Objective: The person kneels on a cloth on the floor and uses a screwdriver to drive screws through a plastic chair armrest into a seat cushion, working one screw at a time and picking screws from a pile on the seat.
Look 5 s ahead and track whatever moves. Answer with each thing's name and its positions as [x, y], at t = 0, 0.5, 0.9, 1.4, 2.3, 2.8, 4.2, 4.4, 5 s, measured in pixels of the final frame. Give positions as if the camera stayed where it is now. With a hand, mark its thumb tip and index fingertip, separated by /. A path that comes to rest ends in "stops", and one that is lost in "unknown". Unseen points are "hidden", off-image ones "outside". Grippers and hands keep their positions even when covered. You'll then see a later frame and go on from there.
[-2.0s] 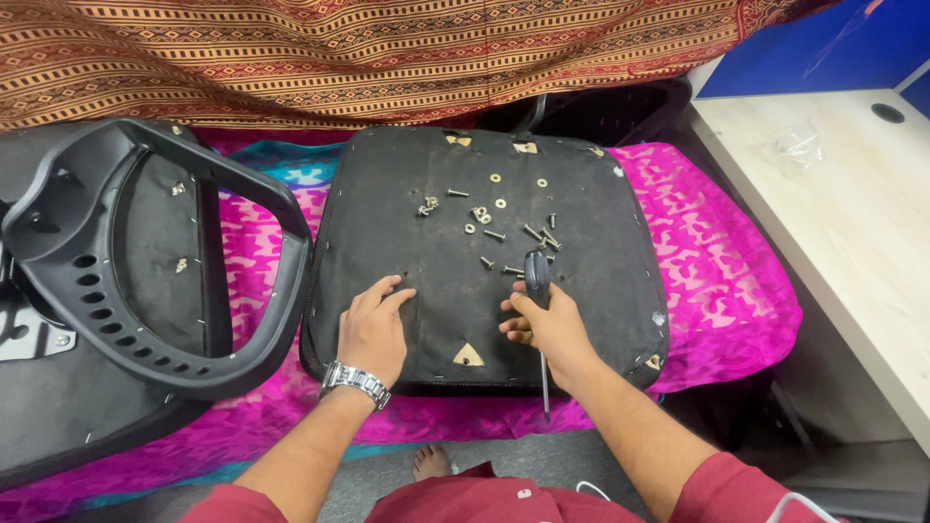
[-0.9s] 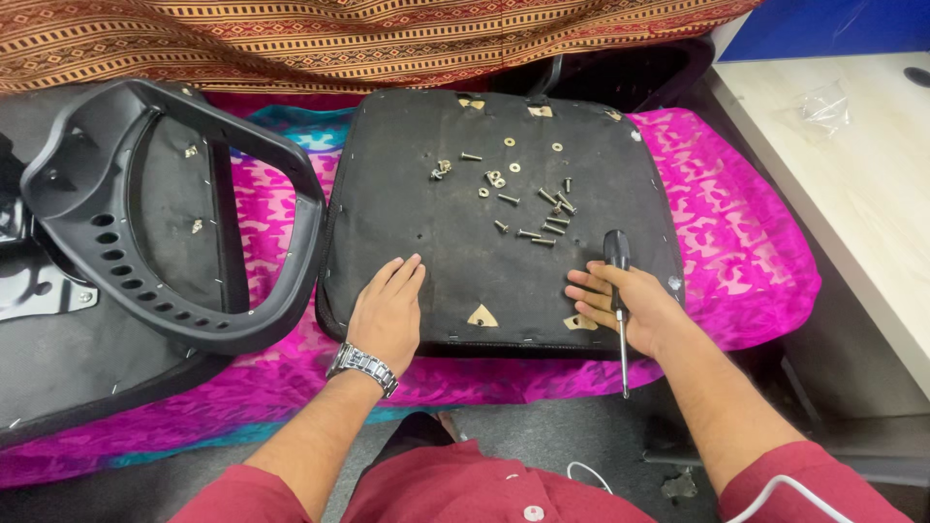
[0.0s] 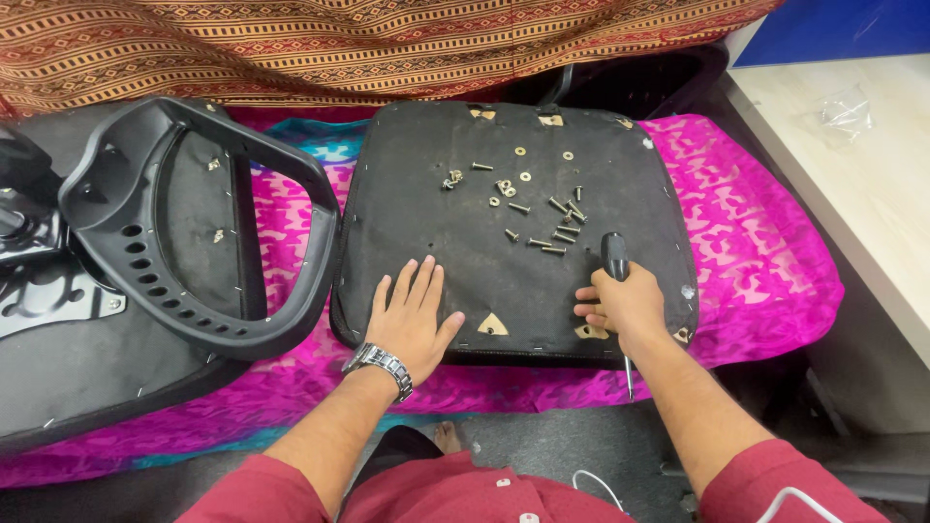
black-handled screwdriver: [618, 279] [571, 282] [564, 281] [532, 283] [597, 171] [664, 234] [531, 197] [529, 203] [530, 226]
black plastic chair armrest: [129, 215] [129, 215] [129, 215] [121, 208] [428, 99] [526, 111] [490, 132] [493, 132] [499, 133]
left hand: [458, 317]/[435, 266] [447, 298]/[436, 260] [366, 262]/[293, 227] [344, 266]/[300, 245] [499, 334]/[530, 282] [453, 305]/[511, 287] [484, 283]/[495, 282] [485, 284]/[492, 288] [481, 293]/[492, 286]
right hand: [601, 279]/[597, 276] [550, 285]/[549, 291] [544, 287]/[543, 294] [512, 301]/[517, 305] [563, 156]/[559, 175] [633, 205]/[639, 219] [515, 197]/[513, 199] [505, 208]/[509, 202] [512, 255]/[509, 222]

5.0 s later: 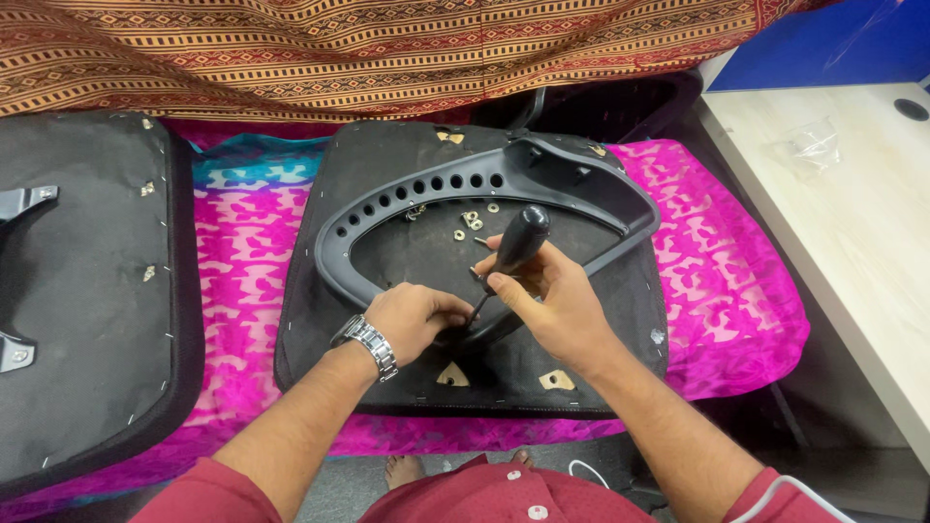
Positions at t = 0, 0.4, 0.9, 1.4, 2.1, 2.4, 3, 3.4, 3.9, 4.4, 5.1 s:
black-handled screwdriver: [513, 253] [519, 259] [516, 256] [514, 256] [491, 258] [496, 257] [488, 257] [489, 256] [481, 258] [498, 253] [488, 260]
right hand: [494, 284]/[491, 247] [486, 282]/[490, 260] [482, 283]/[488, 240] [481, 289]/[493, 257] [474, 294]/[469, 256] [463, 294]/[483, 262] [460, 290]/[472, 255] [455, 293]/[478, 255] [454, 290]/[463, 248] [475, 282]/[479, 243] [457, 295]/[470, 262]

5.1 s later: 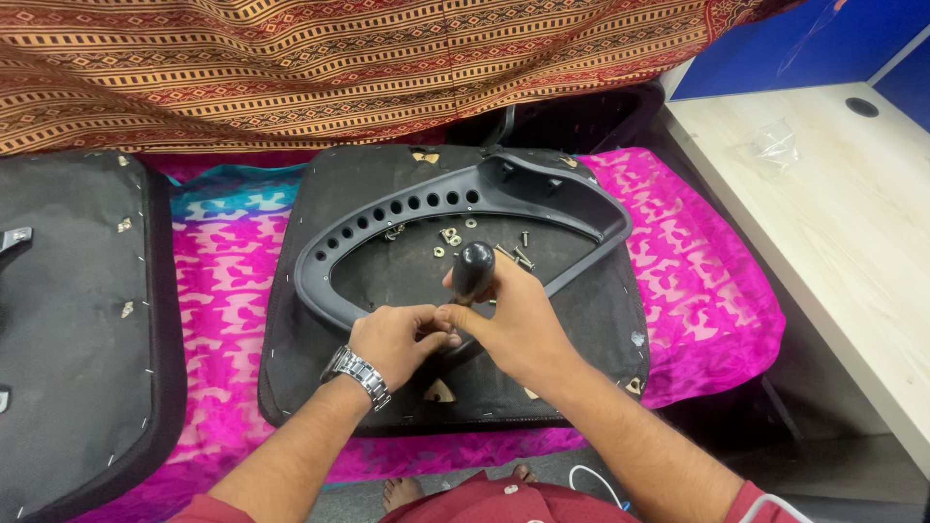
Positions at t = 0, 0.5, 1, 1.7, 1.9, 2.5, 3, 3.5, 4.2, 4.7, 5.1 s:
black-handled screwdriver: [469, 279] [479, 264] [484, 263] [487, 271] [487, 266] [466, 264] [481, 256] [479, 263] [483, 261] [473, 267] [462, 273]
right hand: [440, 315]/[452, 282] [461, 297]/[462, 250] [464, 298]/[473, 253] [458, 302]/[473, 265] [461, 294]/[467, 258] [444, 300]/[460, 265] [456, 288]/[461, 249] [449, 297]/[468, 265] [448, 290]/[464, 255] [446, 304]/[466, 274] [437, 310]/[449, 266]

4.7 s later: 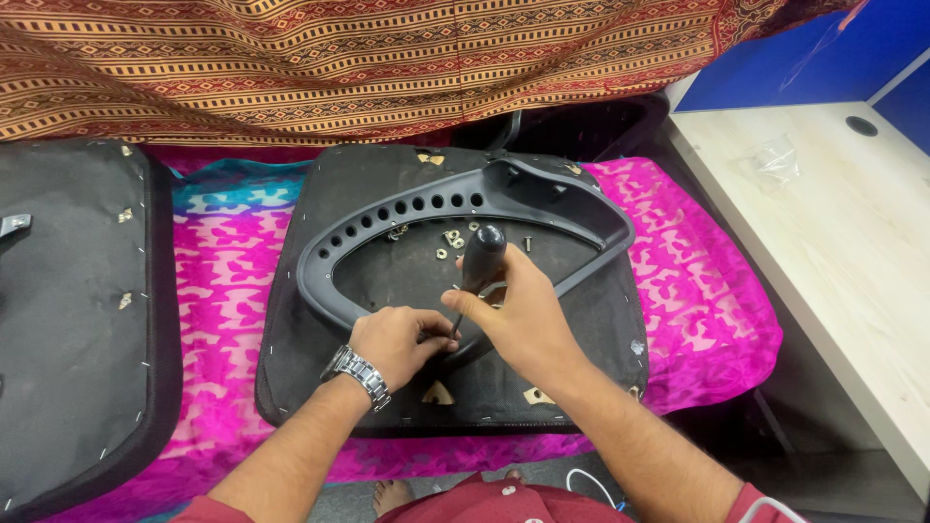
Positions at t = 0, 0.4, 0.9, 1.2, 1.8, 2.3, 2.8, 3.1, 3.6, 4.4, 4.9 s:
right hand: [452, 303]/[473, 273] [444, 308]/[456, 264] [447, 307]/[462, 274] [454, 302]/[451, 262] [455, 297]/[464, 259] [455, 290]/[461, 253] [459, 292]/[455, 247] [456, 293]/[468, 251] [454, 297]/[460, 249] stops

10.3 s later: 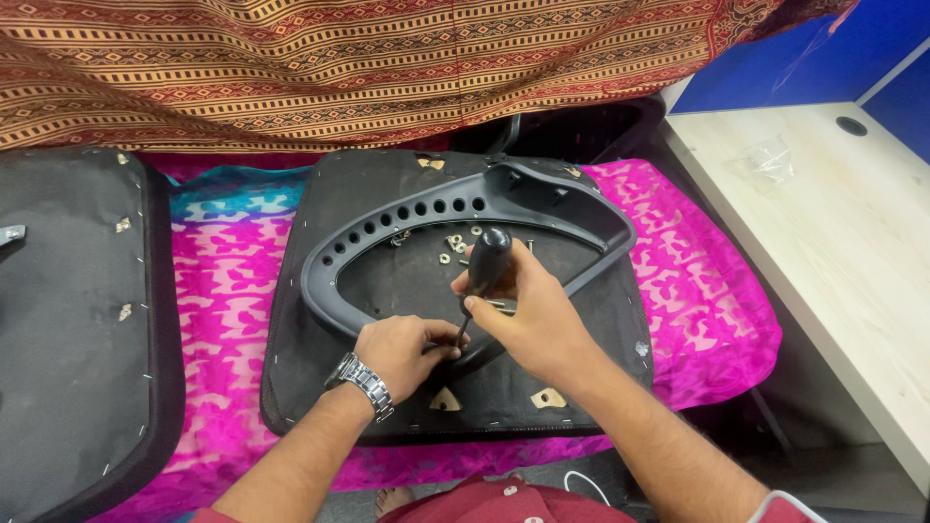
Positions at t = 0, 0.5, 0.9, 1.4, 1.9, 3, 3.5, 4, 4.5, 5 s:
black-handled screwdriver: [484, 269] [489, 270] [480, 276] [483, 280] [490, 286] [479, 276] [483, 292] [474, 287] [477, 283] [476, 277]
right hand: [466, 301]/[469, 258] [472, 305]/[468, 251] [466, 310]/[457, 260] [451, 314]/[457, 261] [455, 317]/[461, 272] [461, 311]/[456, 253] [449, 327]/[452, 268] [451, 320]/[456, 277] [456, 319]/[459, 268] [461, 313]/[458, 258]

